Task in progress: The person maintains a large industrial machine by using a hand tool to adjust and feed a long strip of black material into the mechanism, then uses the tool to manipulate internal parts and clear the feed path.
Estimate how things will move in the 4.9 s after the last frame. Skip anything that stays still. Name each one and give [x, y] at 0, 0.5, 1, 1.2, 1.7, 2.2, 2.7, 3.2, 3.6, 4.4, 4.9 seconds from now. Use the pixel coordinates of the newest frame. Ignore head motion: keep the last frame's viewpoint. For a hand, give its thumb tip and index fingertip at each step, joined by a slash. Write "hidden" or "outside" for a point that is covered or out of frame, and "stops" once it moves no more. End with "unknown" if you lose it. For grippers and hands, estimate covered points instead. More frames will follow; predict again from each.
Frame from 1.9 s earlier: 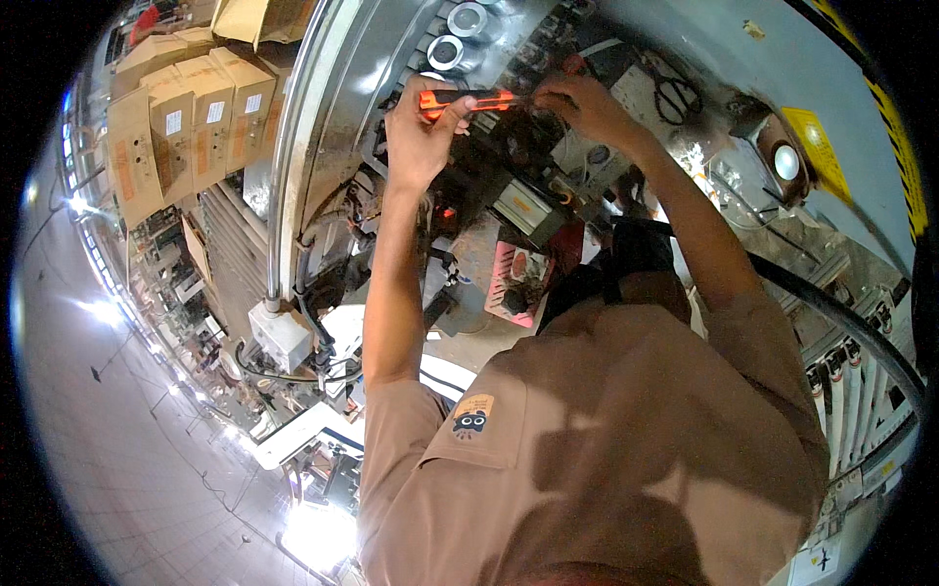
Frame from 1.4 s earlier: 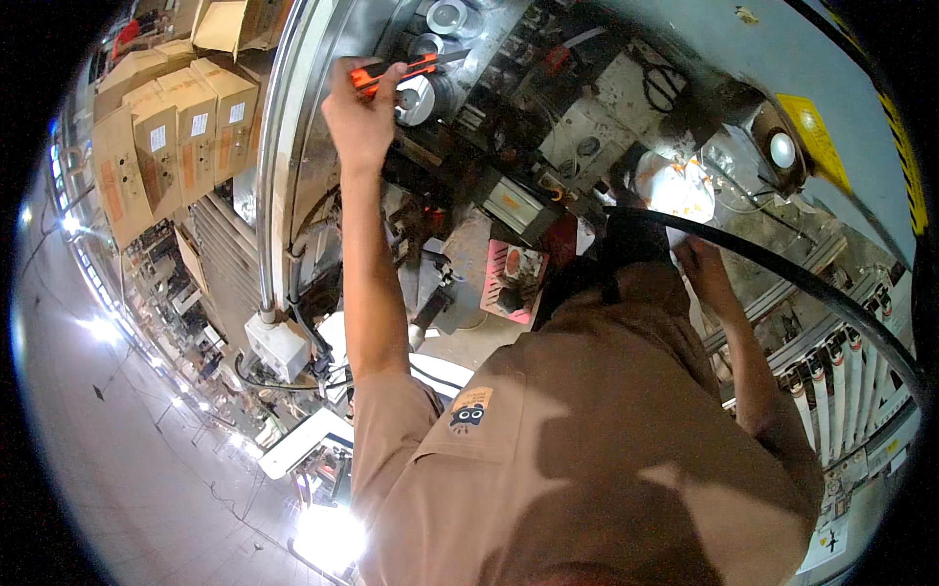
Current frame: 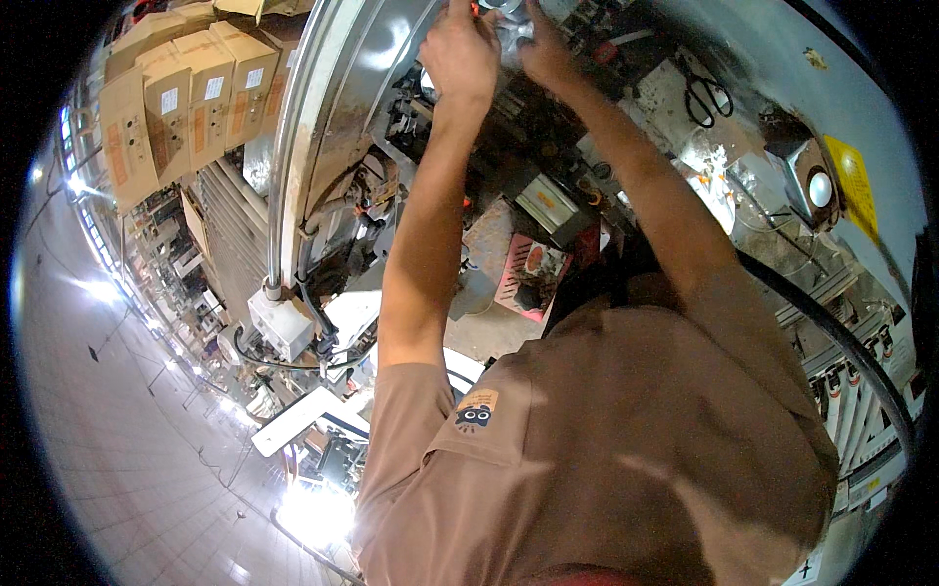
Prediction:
orange and black utility knife: [475, 9] [484, 13] [479, 13] [477, 11] [471, 11] outside outside outside outside outside outside
left hand: [489, 17]/[467, 10] [484, 16]/[471, 1] [483, 18]/[470, 14] [485, 24]/[470, 22] [480, 21]/[466, 19] outside outside outside outside outside outside
right hand: [522, 42]/[529, 5] [526, 37]/outside [527, 44]/[542, 6] [518, 71]/[522, 30] [525, 54]/[528, 7] [598, 31]/outside [540, 13]/outside [553, 31]/outside [547, 16]/outside [538, 23]/outside [552, 7]/outside

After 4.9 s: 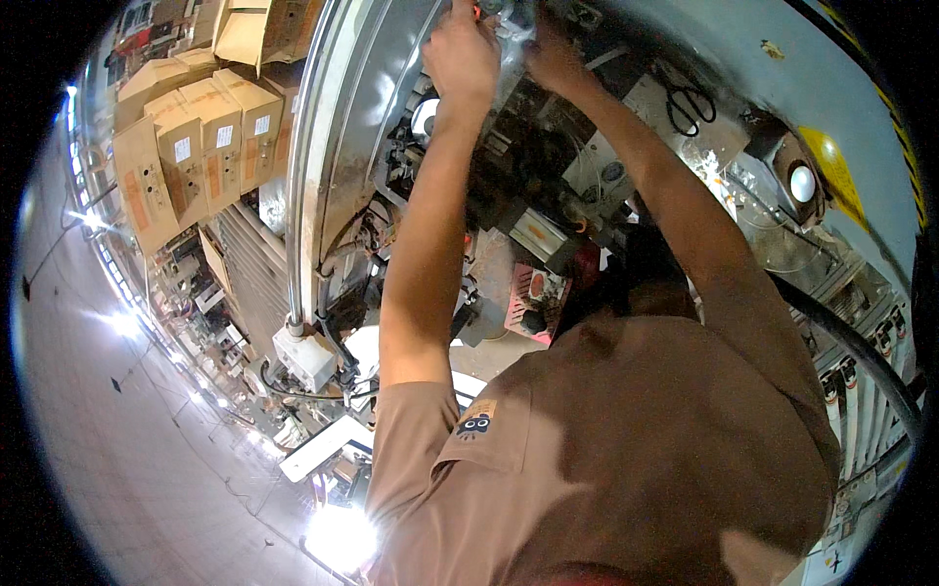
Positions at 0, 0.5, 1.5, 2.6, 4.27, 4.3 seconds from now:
orange and black utility knife: [477, 12] [470, 15] [499, 121] outside hidden hidden
left hand: [488, 16]/[470, 14] [481, 25]/[467, 21] [500, 126]/[476, 114] outside outside outside
right hand: [526, 41]/[533, 1] [497, 64]/[507, 21] [546, 137]/[540, 122] [556, 33]/[558, 10] [544, 16]/[533, 9] [547, 17]/[536, 10]

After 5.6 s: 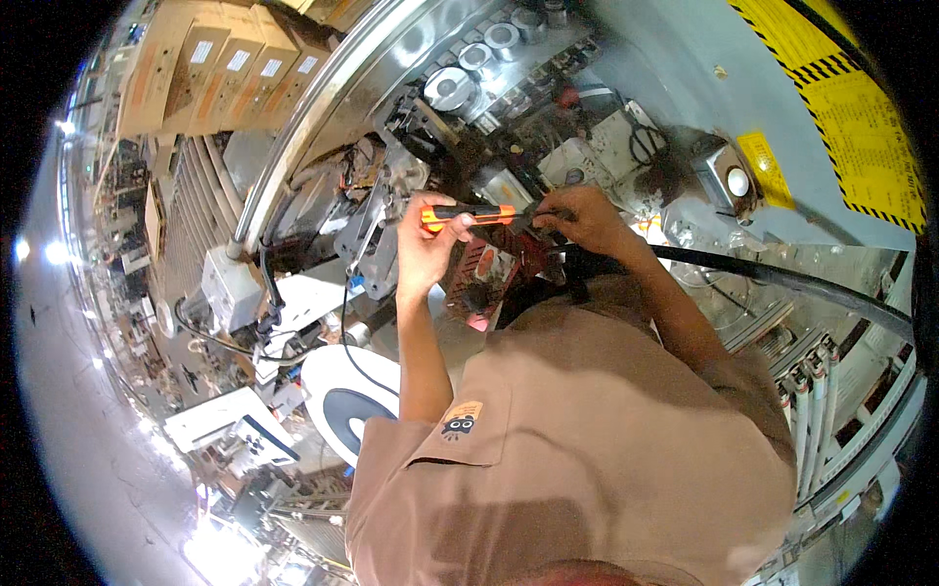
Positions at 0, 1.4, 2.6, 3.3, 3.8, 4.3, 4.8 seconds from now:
orange and black utility knife: [472, 215] [462, 299] [406, 440] [437, 468] [438, 444] [435, 446] [437, 422]
black edge banding strip: [345, 311] [345, 311] [348, 397] [364, 400] [366, 398] [377, 389] [375, 398]
left hand: [468, 217]/[450, 206] [471, 317]/[455, 319] [415, 440]/[417, 435] [435, 464]/[444, 462] [441, 447]/[443, 445] [439, 449]/[439, 446] [442, 427]/[444, 426]
right hand: [540, 224]/[545, 217] [445, 283]/[441, 288] [372, 380]/[364, 383] [416, 402]/[418, 402] [424, 402]/[416, 397] [419, 406]/[420, 403] [412, 397]/[413, 394]

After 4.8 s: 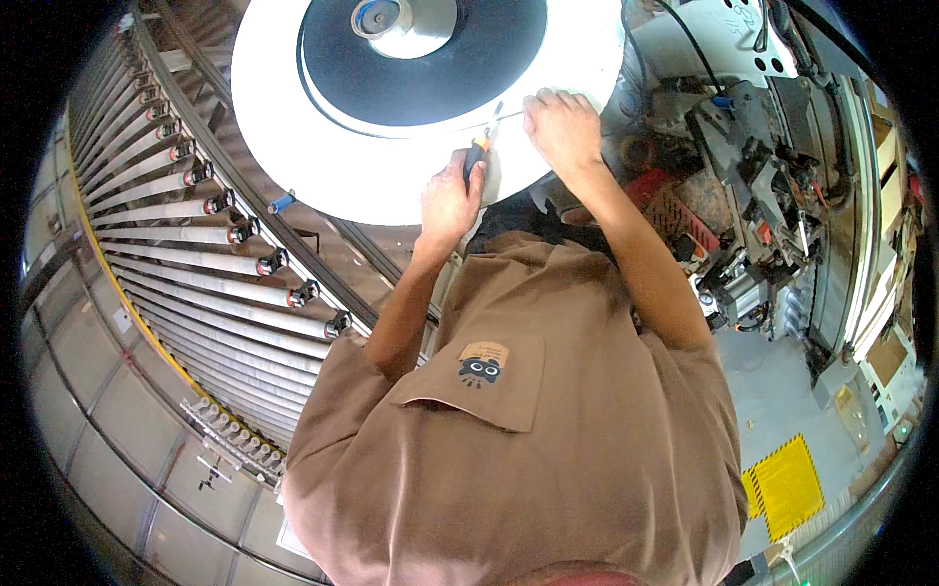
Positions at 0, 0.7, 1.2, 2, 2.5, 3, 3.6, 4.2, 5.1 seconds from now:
orange and black utility knife: [480, 151] [475, 170] [490, 205] [502, 201] [506, 204] [468, 208] [487, 152] [492, 164] [695, 252]
black edge banding strip: [610, 97] [579, 154] [574, 161] [572, 163] [568, 163] [591, 154] [636, 116] [671, 133] [801, 394]
left hand: [480, 165]/[466, 159] [476, 191]/[462, 187] [494, 223]/[477, 217] [514, 225]/[495, 190] [516, 228]/[499, 197] [483, 221]/[460, 213] [507, 163]/[477, 149] [503, 173]/[479, 156] [688, 287]/[707, 249]
right hand: [538, 115]/[535, 112] [522, 164]/[519, 157] [528, 172]/[518, 160] [525, 167]/[519, 160] [521, 163]/[516, 158] [520, 162]/[517, 156] [517, 150]/[518, 140] [541, 149]/[533, 144] [805, 361]/[787, 363]

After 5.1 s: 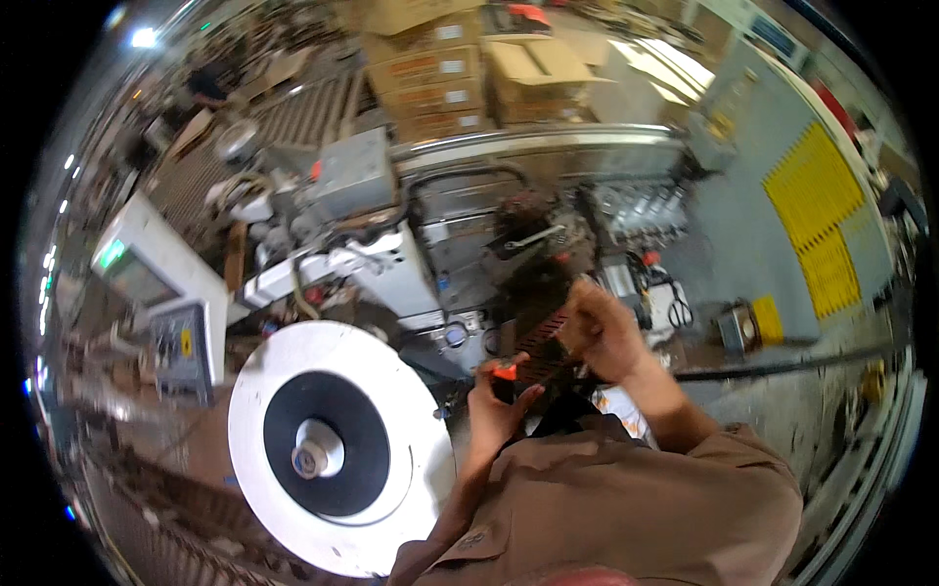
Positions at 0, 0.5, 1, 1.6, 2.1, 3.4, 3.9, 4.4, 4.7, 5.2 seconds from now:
orange and black utility knife: [506, 377] [614, 373] [577, 367] [585, 484] [564, 489] [594, 429] [564, 389] [392, 367] [379, 392] [373, 413]
black edge banding strip: [549, 344] [653, 379] [606, 388] [614, 501] [612, 469] [612, 419] hidden hidden hidden hidden
left hand: [535, 386]/[507, 365] [635, 392]/[618, 379] [596, 364]/[587, 356] [610, 498]/[596, 474] [586, 498]/[578, 489] [606, 434]/[593, 432] [571, 401]/[555, 399] [400, 370]/[389, 367] [389, 396]/[376, 397] [382, 411]/[366, 412]
right hand: [587, 288]/[586, 311] [674, 375]/[701, 338] [617, 401]/[605, 400] [656, 458]/[653, 462] [600, 469]/[575, 472] [628, 427]/[620, 412] [583, 378]/[571, 381] [619, 335]/[618, 331] [644, 278]/[643, 277] [642, 215]/[642, 213]

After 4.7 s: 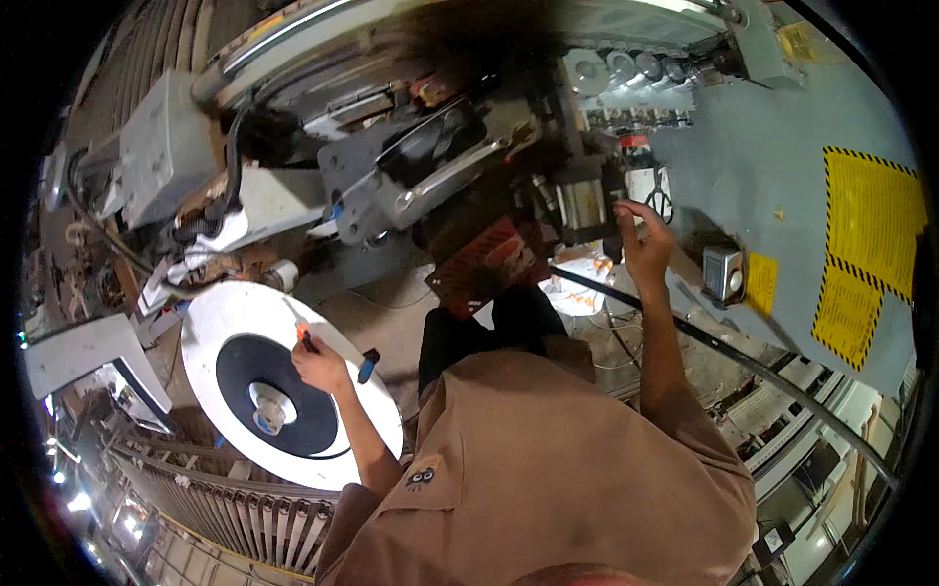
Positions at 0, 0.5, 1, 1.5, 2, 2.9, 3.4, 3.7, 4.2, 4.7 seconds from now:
orange and black utility knife: [304, 337] [306, 355] [299, 360] [302, 362] [300, 360] [300, 355] [302, 341] [302, 338] [272, 300] [392, 150]
left hand: [315, 338]/[303, 342] [314, 351]/[300, 354] [309, 353]/[295, 357] [309, 355]/[295, 360] [309, 353]/[294, 359] [310, 346]/[294, 352] [313, 335]/[298, 342] [311, 330]/[294, 340] [286, 301]/[273, 288] [400, 157]/[386, 152]
right hand: [623, 211]/[623, 203] [639, 107]/[640, 103] [595, 60]/[588, 48] [561, 50]/[566, 71] [560, 52]/[559, 57] [609, 121]/[608, 113] [657, 161]/[654, 154] [659, 211]/[657, 210] [657, 185]/[653, 183] [632, 180]/[624, 178]

